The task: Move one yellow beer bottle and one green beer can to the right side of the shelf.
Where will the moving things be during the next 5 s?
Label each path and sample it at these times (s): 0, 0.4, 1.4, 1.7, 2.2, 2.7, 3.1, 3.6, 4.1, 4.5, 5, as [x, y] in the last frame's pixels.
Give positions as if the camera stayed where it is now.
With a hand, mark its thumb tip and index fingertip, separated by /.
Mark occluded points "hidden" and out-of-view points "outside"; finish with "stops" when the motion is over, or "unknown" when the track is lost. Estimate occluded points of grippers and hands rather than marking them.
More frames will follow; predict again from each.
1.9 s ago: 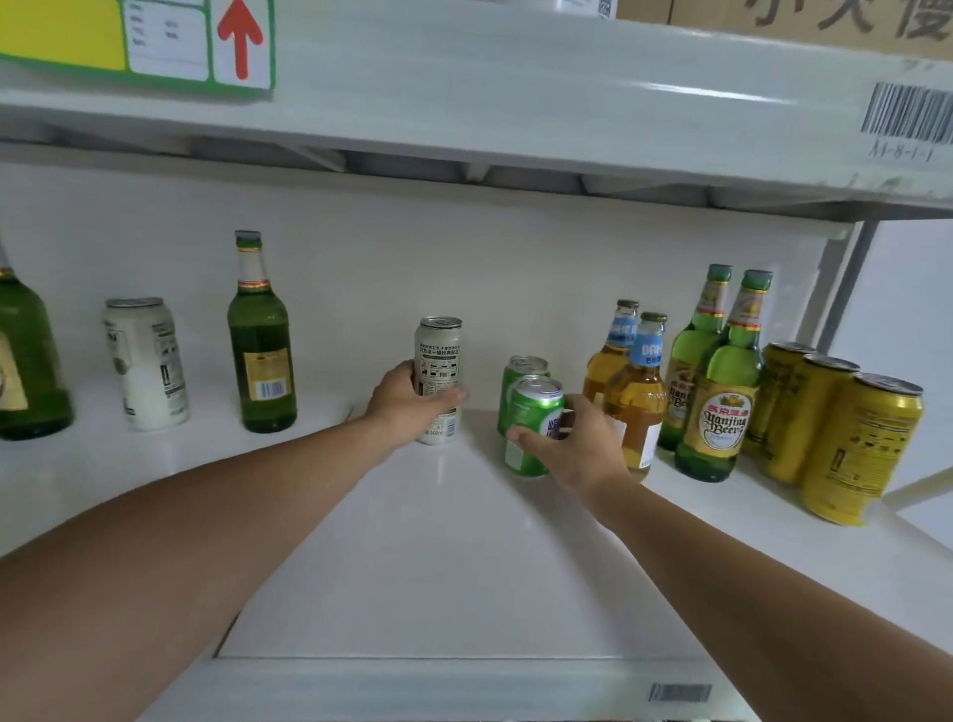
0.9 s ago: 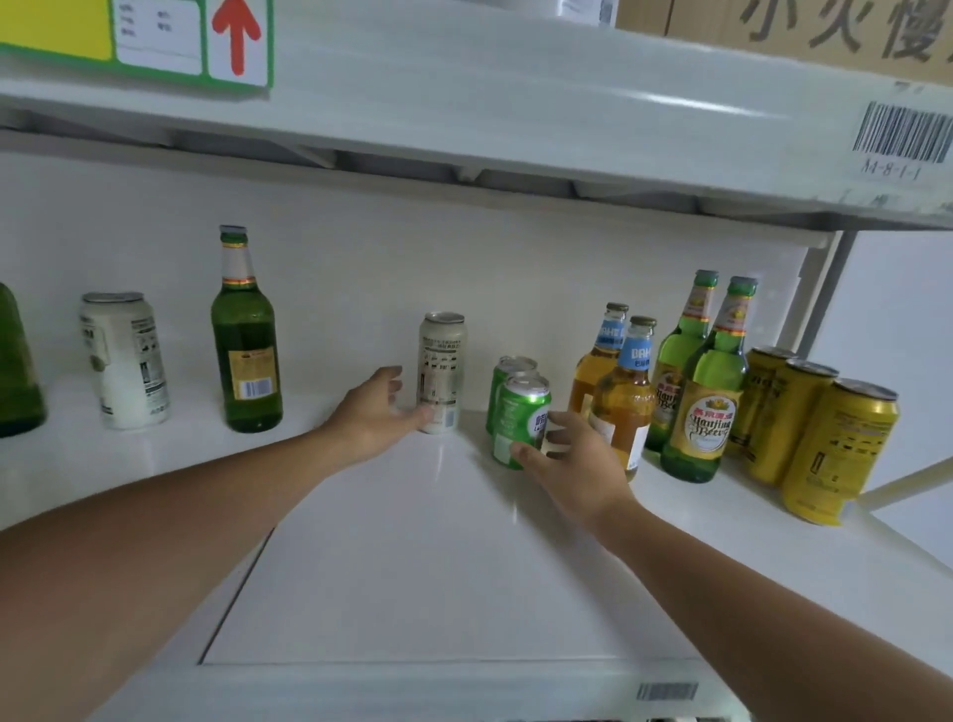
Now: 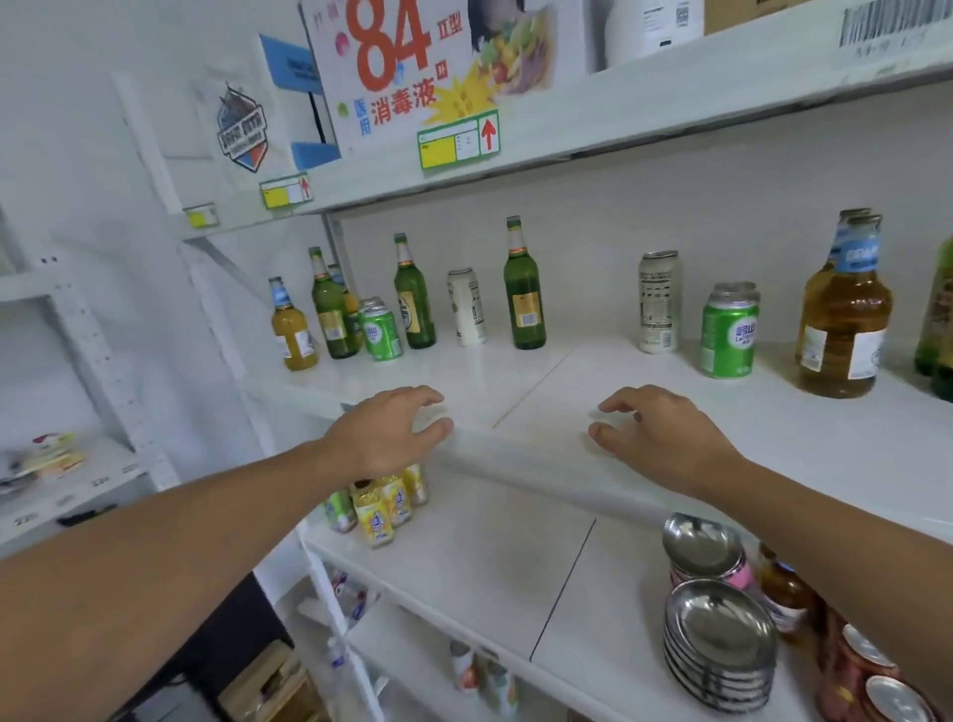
yellow beer bottle with blue neck label: [292, 329] [292, 329] [292, 329] [292, 329] [292, 329] [288, 330] [286, 329] [324, 335] [372, 332] [480, 322] [570, 324]
green beer can: [383, 333] [383, 333] [383, 333] [383, 333] [383, 333] [383, 337] [386, 332] [429, 339] [532, 356] [681, 348] [736, 361]
left hand: [450, 418]/[443, 397] [355, 433]/[350, 403] [243, 399]/[246, 389] [261, 368]/[256, 366] [296, 341]/[258, 333] [307, 334]/[288, 334] [306, 333]/[286, 328] [347, 344]/[339, 334] [398, 341]/[392, 333] [507, 332]/[497, 320] [600, 338]/[583, 321]
right hand: [591, 424]/[598, 409] [509, 429]/[516, 409] [330, 384]/[342, 368] [359, 350]/[376, 344] [359, 337]/[387, 319] [364, 335]/[386, 318] [365, 331]/[387, 312] [402, 336]/[434, 315] [502, 350]/[545, 328] [640, 342]/[696, 313] [701, 359]/[752, 329]

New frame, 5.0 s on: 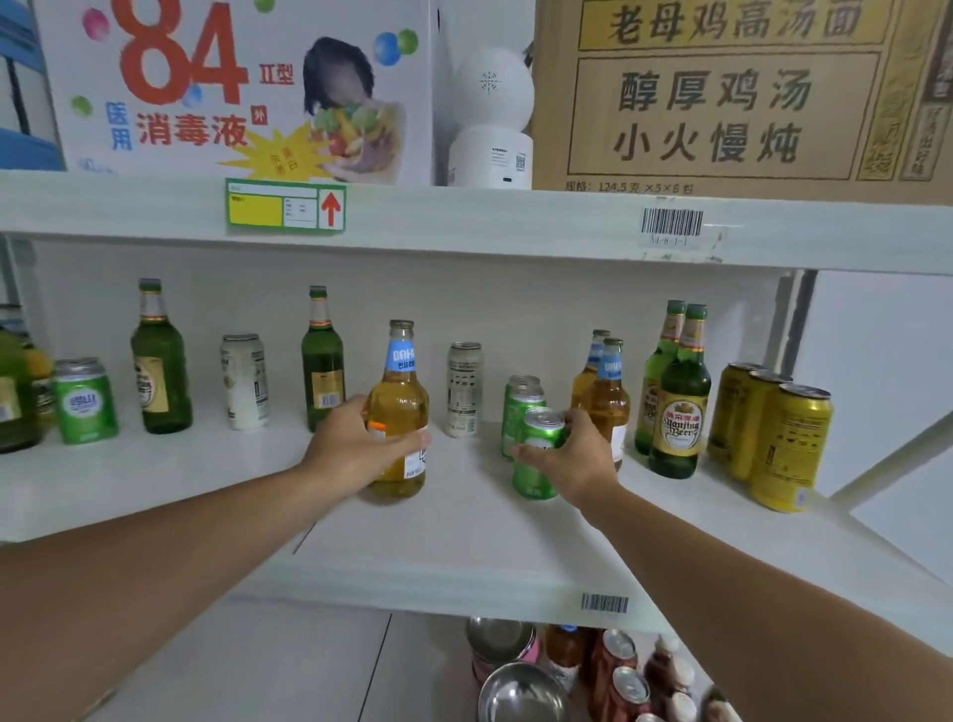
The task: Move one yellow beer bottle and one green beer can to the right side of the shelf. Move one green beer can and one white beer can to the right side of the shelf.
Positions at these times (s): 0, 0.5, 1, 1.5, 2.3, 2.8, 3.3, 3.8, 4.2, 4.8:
yellow beer bottle with blue neck label: [398, 418] [398, 432] [424, 432] [523, 449] [609, 430] [615, 431] [613, 423] stops
green beer can: [541, 453] [526, 443] stops
left hand: [429, 434]/[408, 413] [429, 447]/[406, 426] [458, 453]/[442, 427] [564, 476]/[540, 444] [650, 454]/[612, 432] [652, 472]/[606, 439] [373, 533]/[356, 509] outside outside [47, 474]/[34, 455]
right hand: [515, 452]/[549, 423] [500, 444]/[532, 424] [585, 495]/[598, 476] [691, 526]/[703, 511] [732, 493]/[721, 482] [725, 506]/[719, 497] [563, 499]/[567, 501] [258, 546]/[265, 526] [134, 526]/[157, 501] [224, 424]/[250, 408]

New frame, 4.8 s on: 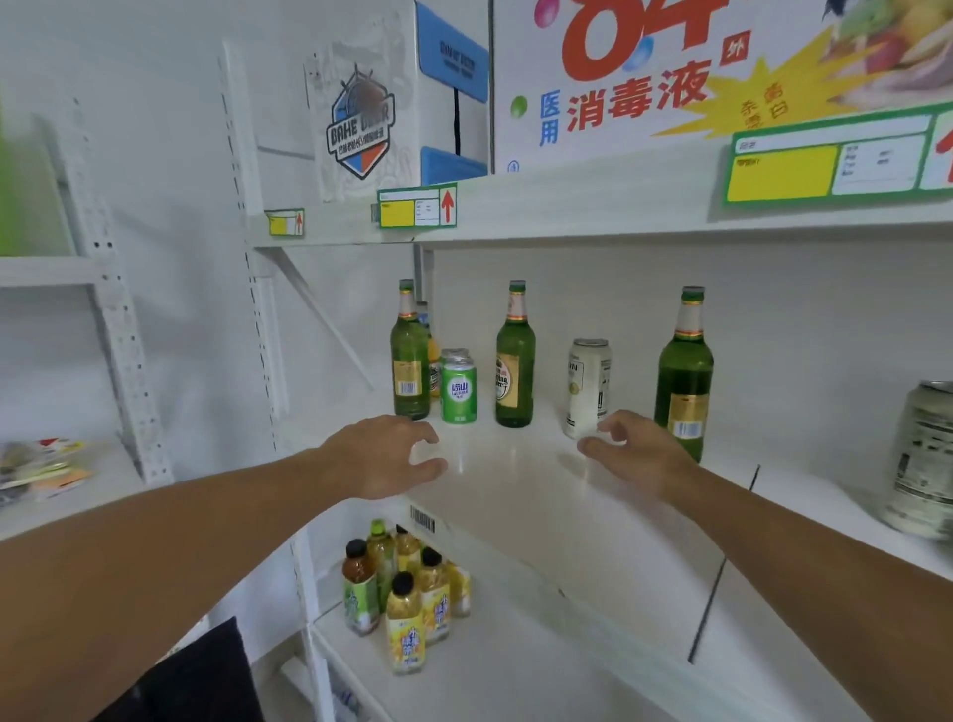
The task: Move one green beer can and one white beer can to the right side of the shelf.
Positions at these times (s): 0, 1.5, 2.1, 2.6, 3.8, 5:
green beer can: [459, 392] [459, 402] [535, 452] [765, 564] outside outside
white beer can: [588, 387] [594, 397] [734, 476] outside hidden outside
left hand: [447, 460]/[435, 436] [482, 404]/[459, 395] [569, 472]/[534, 445] [831, 632]/[777, 555] outside [616, 516]/[614, 478]
right hand: [579, 440]/[598, 424] [565, 395]/[599, 379] [686, 466]/[737, 442] outside unknown

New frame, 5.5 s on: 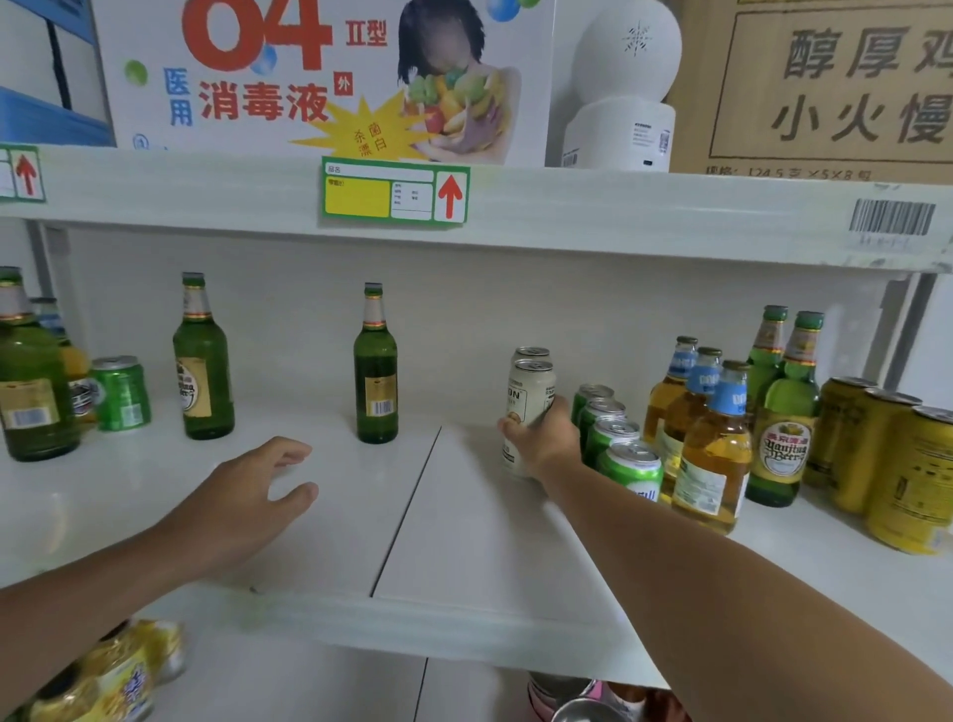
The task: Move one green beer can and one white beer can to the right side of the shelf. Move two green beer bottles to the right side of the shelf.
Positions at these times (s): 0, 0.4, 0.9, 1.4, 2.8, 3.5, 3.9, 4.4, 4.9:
green beer bottle: [30, 374] [30, 374] [30, 374] [30, 374] [25, 373] outside outside outside [346, 531]
green beer bottle: [203, 363] [203, 363] [203, 363] [203, 363] [202, 364] [210, 395] [238, 417] [301, 512] [614, 500]
left hand: [312, 487]/[311, 452] [297, 482]/[293, 448] [122, 530]/[122, 486] outside [72, 381]/[21, 366] [31, 436]/outside [14, 473]/outside [45, 593]/outside [401, 537]/[354, 494]
right hand: [505, 418]/[537, 409] [505, 418]/[541, 410] [439, 464]/[458, 442] [220, 490]/[248, 452] [178, 377]/[210, 366] [176, 409]/[211, 382] [200, 437]/[249, 399] [255, 540]/[313, 475] [576, 533]/[598, 473]

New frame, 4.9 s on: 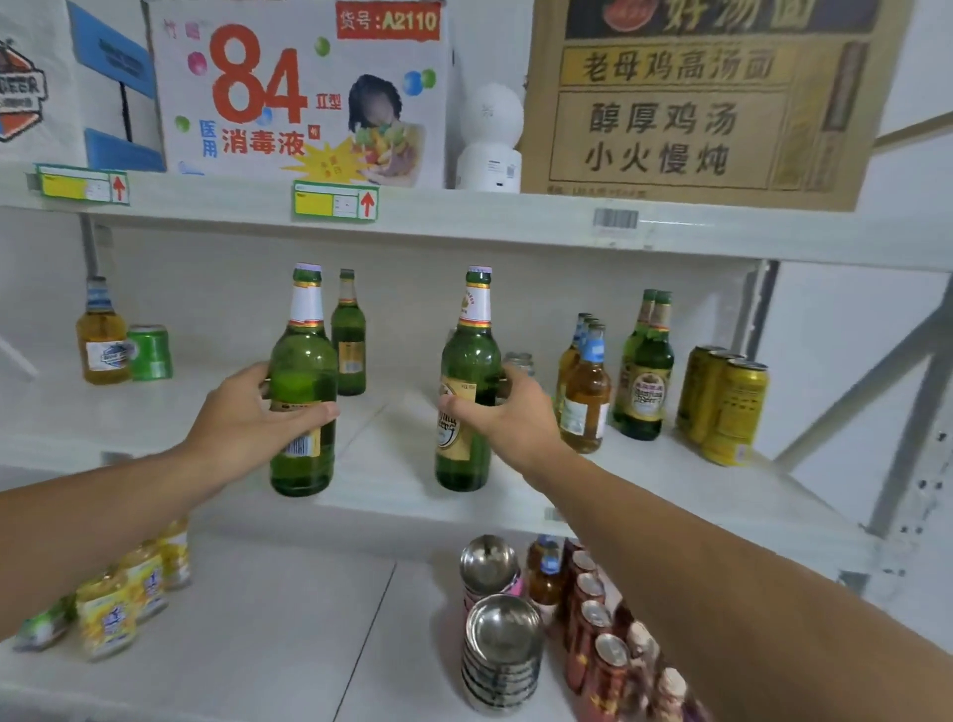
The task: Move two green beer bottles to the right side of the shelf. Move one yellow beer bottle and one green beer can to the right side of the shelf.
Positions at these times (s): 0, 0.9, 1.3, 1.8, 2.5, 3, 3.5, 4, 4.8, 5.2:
green beer bottle: [302, 390] [591, 398] [596, 389] [642, 403] [676, 399] [679, 398] [676, 391] stops
green beer bottle: [468, 387] [736, 391] [698, 379] [697, 365] stops
left hand: [338, 405]/[312, 384] [622, 413]/[595, 386] [625, 404]/[600, 370] [672, 425]/[647, 393] [710, 420]/[670, 403] [716, 437]/[667, 410] [534, 501]/[503, 473] [258, 500]/[239, 471] [45, 435]/[39, 417] [52, 401]/[35, 387]
right hand: [441, 403]/[468, 379] [672, 407]/[692, 389] [648, 399]/[665, 381] [670, 412]/[692, 400] [772, 470]/[773, 468] [808, 497]/[809, 489] [644, 494]/[635, 478] [429, 468]/[425, 447] [193, 409]/[203, 395] [178, 389]/[187, 375]

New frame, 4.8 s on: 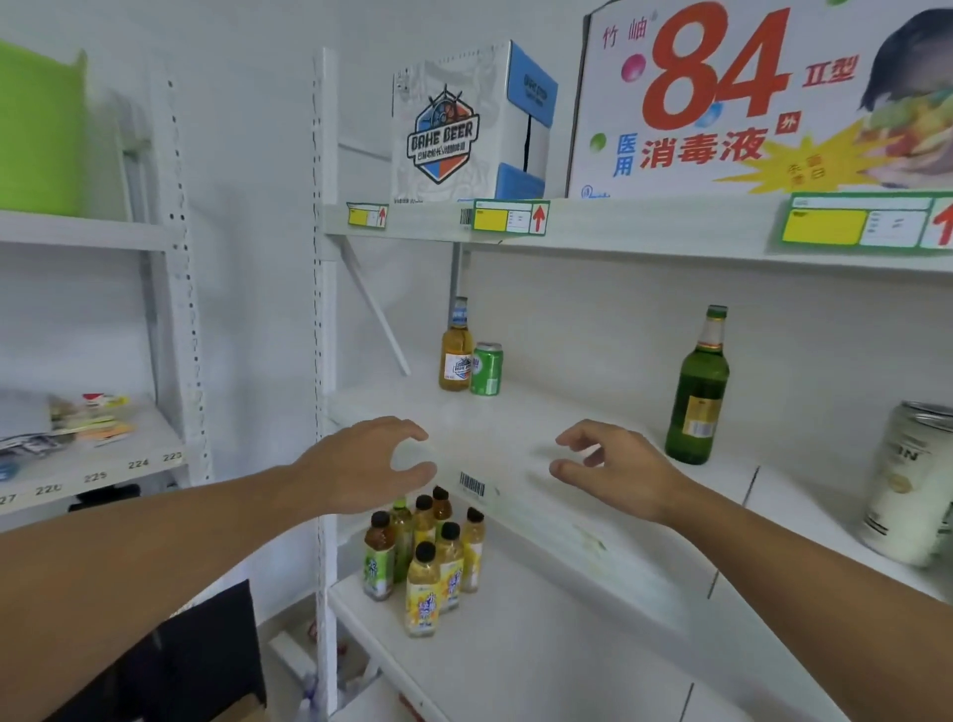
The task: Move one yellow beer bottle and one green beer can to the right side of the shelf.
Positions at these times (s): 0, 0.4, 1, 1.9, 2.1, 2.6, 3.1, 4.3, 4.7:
yellow beer bottle with blue neck label: [457, 348] [457, 348] [457, 348] [442, 353] [436, 353] [439, 368] [463, 400] outside outside
green beer can: [485, 369] [485, 369] [485, 369] [507, 368] [515, 370] [541, 389] [619, 430] outside outside
left hand: [437, 462]/[427, 434] [434, 418]/[421, 398] [446, 384]/[428, 367] [457, 373]/[440, 356] [450, 376]/[430, 354] [460, 396]/[432, 369] [484, 433]/[462, 399] outside outside
right hand: [553, 462]/[557, 443] [521, 421]/[526, 406] [490, 387]/[510, 370] [494, 366]/[513, 360] [502, 371]/[521, 363] [528, 390]/[548, 381] [597, 427]/[630, 416] outside outside

